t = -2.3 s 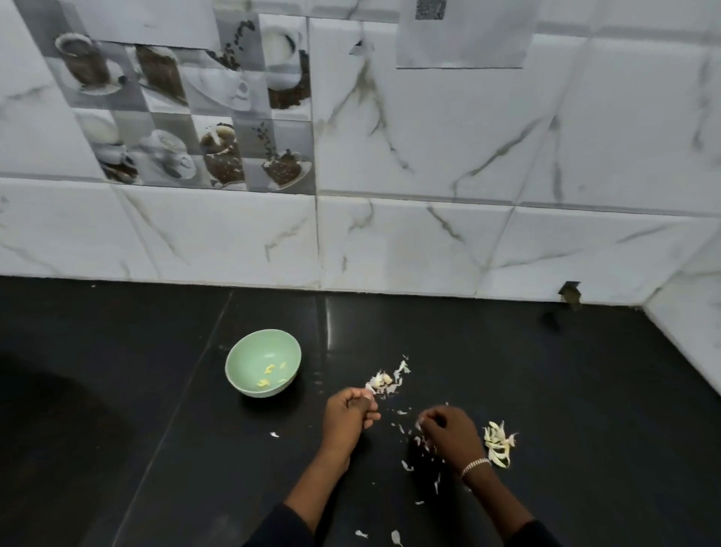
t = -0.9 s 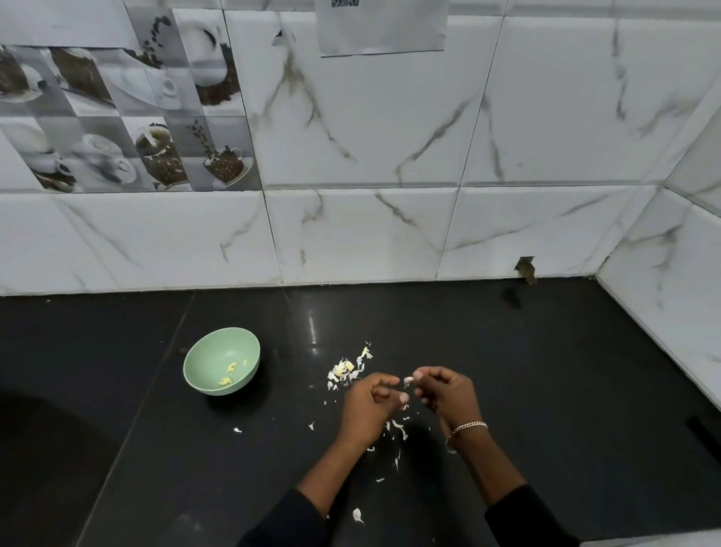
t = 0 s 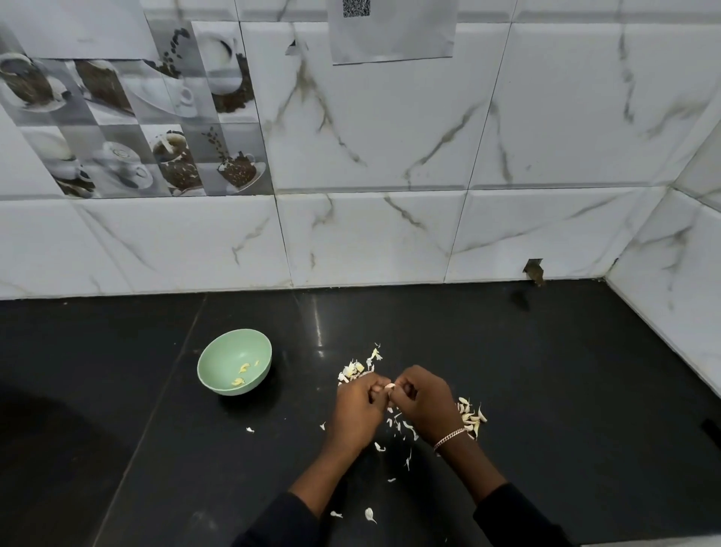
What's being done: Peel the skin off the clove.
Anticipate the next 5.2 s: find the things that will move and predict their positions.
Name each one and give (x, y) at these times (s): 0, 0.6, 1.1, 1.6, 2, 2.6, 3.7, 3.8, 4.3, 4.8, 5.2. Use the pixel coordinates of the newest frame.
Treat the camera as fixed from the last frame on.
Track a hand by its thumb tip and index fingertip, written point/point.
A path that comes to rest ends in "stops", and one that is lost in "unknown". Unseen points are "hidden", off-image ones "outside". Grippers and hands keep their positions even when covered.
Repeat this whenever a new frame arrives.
small garlic clove: (390, 386) (390, 387) (396, 383) (387, 386) (391, 384) (389, 388) hidden hidden hidden (379, 373) (379, 368)
left hand: (385, 391)/(393, 388) (381, 388)/(389, 389) (386, 382)/(392, 387) (377, 385)/(382, 390) (387, 383)/(390, 384) (381, 385)/(386, 383) (364, 405)/(367, 404) (363, 405)/(365, 405) (347, 406)/(352, 405) (368, 382)/(366, 373) (378, 369)/(381, 365)
right hand: (394, 392)/(401, 396) (399, 388)/(397, 400) (401, 383)/(399, 393) (402, 381)/(400, 384) (392, 387)/(393, 394) (395, 387)/(400, 399) (420, 396)/(407, 398) (402, 391)/(402, 396) (362, 381)/(370, 379) (383, 375)/(380, 371) (386, 373)/(385, 370)

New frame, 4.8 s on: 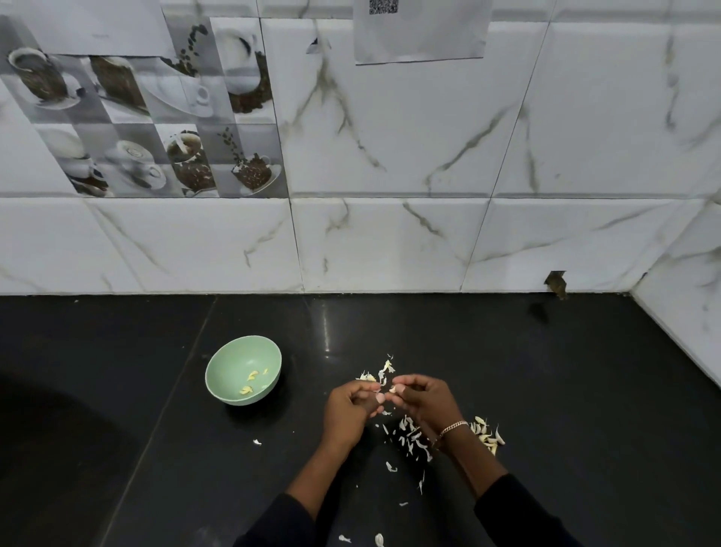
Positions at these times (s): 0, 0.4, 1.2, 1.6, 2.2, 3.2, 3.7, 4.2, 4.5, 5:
small garlic clove: (393, 389) (394, 385) (399, 393) (399, 395) (402, 398) (404, 394) (397, 396) (401, 406) stops
left hand: (382, 398)/(380, 389) (393, 386)/(396, 381) (391, 392)/(400, 391) (393, 392)/(399, 390) (397, 397)/(401, 399) (405, 398)/(408, 390) (396, 401)/(399, 392) (399, 409)/(403, 404) (401, 410)/(404, 404) (401, 408)/(402, 398)
right hand: (397, 392)/(394, 387) (401, 390)/(400, 387) (408, 396)/(402, 400) (407, 396)/(402, 396) (406, 399)/(408, 403) (411, 400)/(418, 407) (417, 405)/(421, 426) (406, 409)/(406, 412) (410, 409)/(410, 416) (407, 407)/(411, 417)

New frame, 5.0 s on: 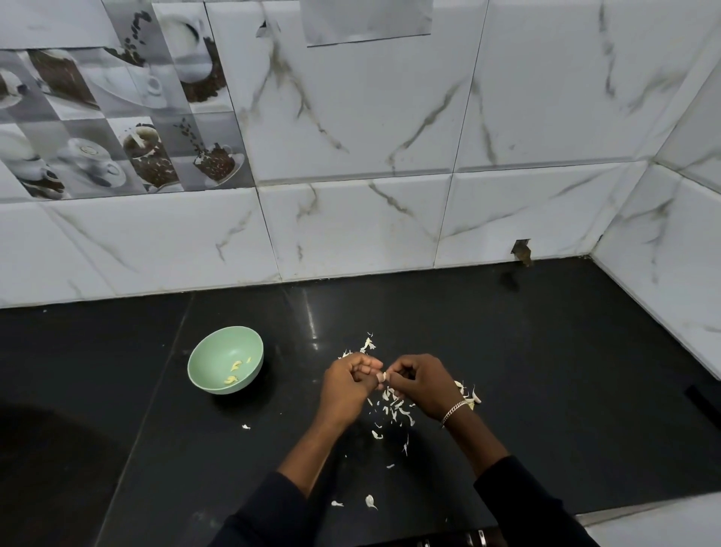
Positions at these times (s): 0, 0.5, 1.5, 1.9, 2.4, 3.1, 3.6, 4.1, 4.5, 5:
left hand: (379, 377)/(380, 368) (380, 374)/(384, 367) (376, 366)/(379, 362) (379, 368)/(379, 362) (380, 369)/(380, 363) (375, 365)/(376, 361) (375, 362)/(373, 359) (378, 367)/(371, 364) (378, 370)/(374, 367) (387, 364)/(387, 357)
right hand: (385, 375)/(388, 384) (391, 373)/(391, 379) (387, 371)/(386, 369) (377, 373)/(380, 365) (381, 371)/(386, 371) (382, 375)/(388, 377) (384, 370)/(387, 368) (380, 369)/(384, 374) (384, 373)/(390, 377) (386, 365)/(393, 374)

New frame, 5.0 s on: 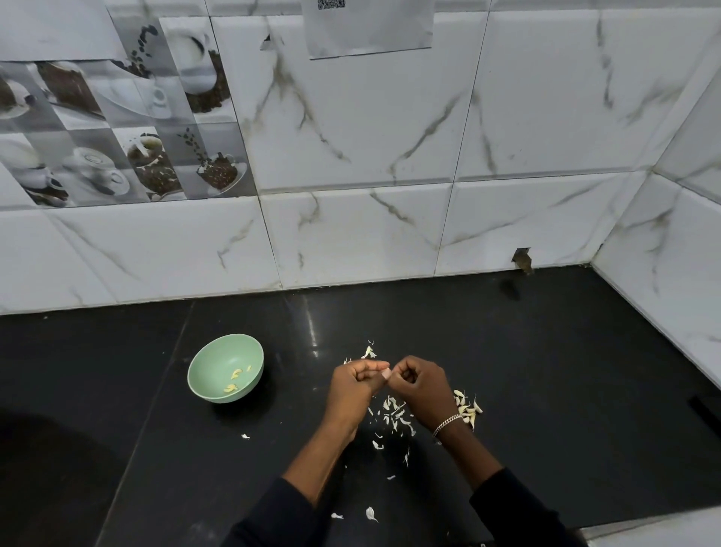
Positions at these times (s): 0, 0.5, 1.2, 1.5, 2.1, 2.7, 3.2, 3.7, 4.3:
small garlic clove: (388, 372) (388, 372) (388, 374) (385, 376) (366, 384) (373, 385) (371, 381) (360, 383) (300, 378)
left hand: (388, 374)/(388, 367) (382, 377)/(387, 368) (390, 377)/(389, 372) (380, 376)/(381, 370) (366, 387)/(365, 381) (376, 388)/(371, 385) (367, 381)/(368, 379) (355, 387)/(357, 386) (290, 393)/(296, 395)
right hand: (387, 375)/(394, 384) (388, 374)/(395, 383) (389, 374)/(396, 385) (401, 376)/(398, 383) (402, 396)/(400, 396) (379, 384)/(379, 383) (384, 385)/(385, 390) (403, 395)/(392, 392) (299, 380)/(299, 380)

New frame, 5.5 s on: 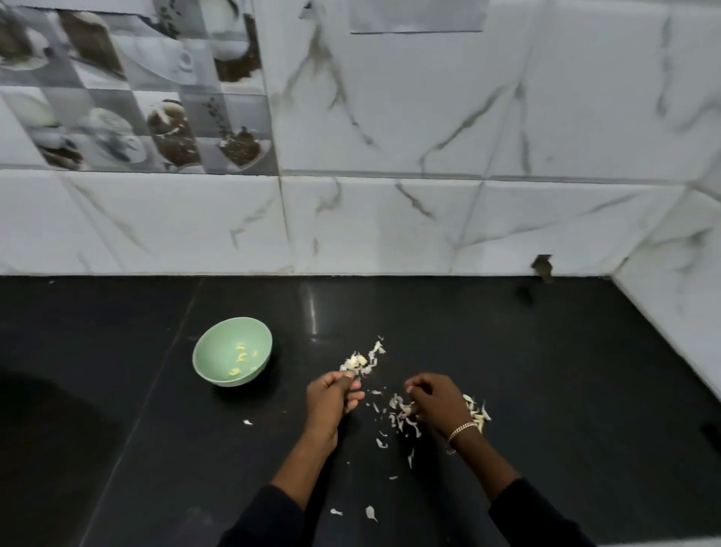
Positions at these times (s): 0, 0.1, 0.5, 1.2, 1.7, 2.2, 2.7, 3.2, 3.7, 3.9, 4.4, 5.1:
small garlic clove: hidden hidden hidden (468, 419) (412, 366) (387, 364) (389, 369) (397, 377) (400, 368) (396, 369) (386, 365) (384, 376)
left hand: (352, 378)/(357, 379) (375, 381)/(380, 384) (402, 392)/(407, 393) (404, 396)/(408, 398) (411, 378)/(412, 371) (380, 366)/(383, 371) (382, 371)/(387, 368) (391, 378)/(393, 376) (398, 371)/(403, 367) (394, 366)/(398, 370) (381, 360)/(388, 363) (383, 374)/(379, 369)
right hand: (414, 392)/(407, 394) (449, 399)/(444, 400) (466, 443)/(473, 440) (470, 418)/(475, 425) (410, 374)/(409, 365) (391, 367)/(389, 362) (396, 374)/(399, 382) (400, 378)/(403, 390) (409, 369)/(406, 381) (403, 367)/(403, 381) (411, 375)/(410, 388) (408, 383)/(406, 390)

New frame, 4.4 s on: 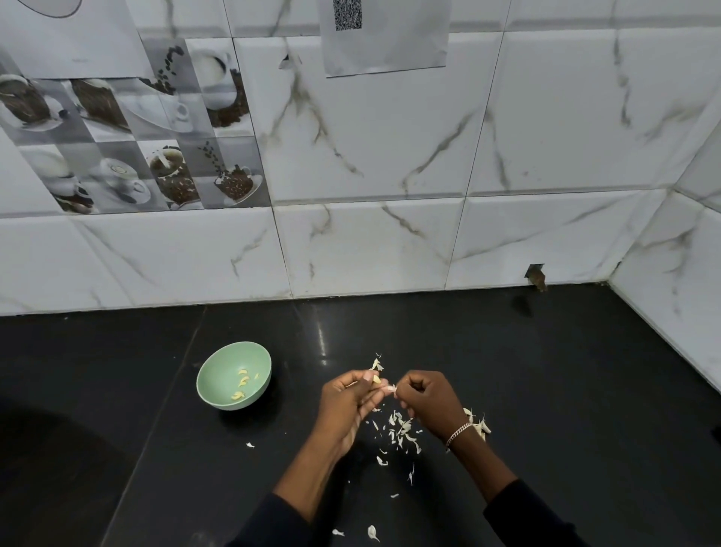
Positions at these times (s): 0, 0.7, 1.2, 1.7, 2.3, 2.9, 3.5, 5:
small garlic clove: (376, 380) (375, 391) (380, 392) (384, 388) (387, 387) (389, 388) (392, 388) (376, 381)
left hand: (371, 375)/(379, 378) (374, 389)/(371, 385) (377, 386)/(378, 385) (382, 396)/(384, 383) (383, 391)/(386, 380) (384, 392)/(388, 380) (386, 392)/(390, 382) (369, 384)/(373, 377)

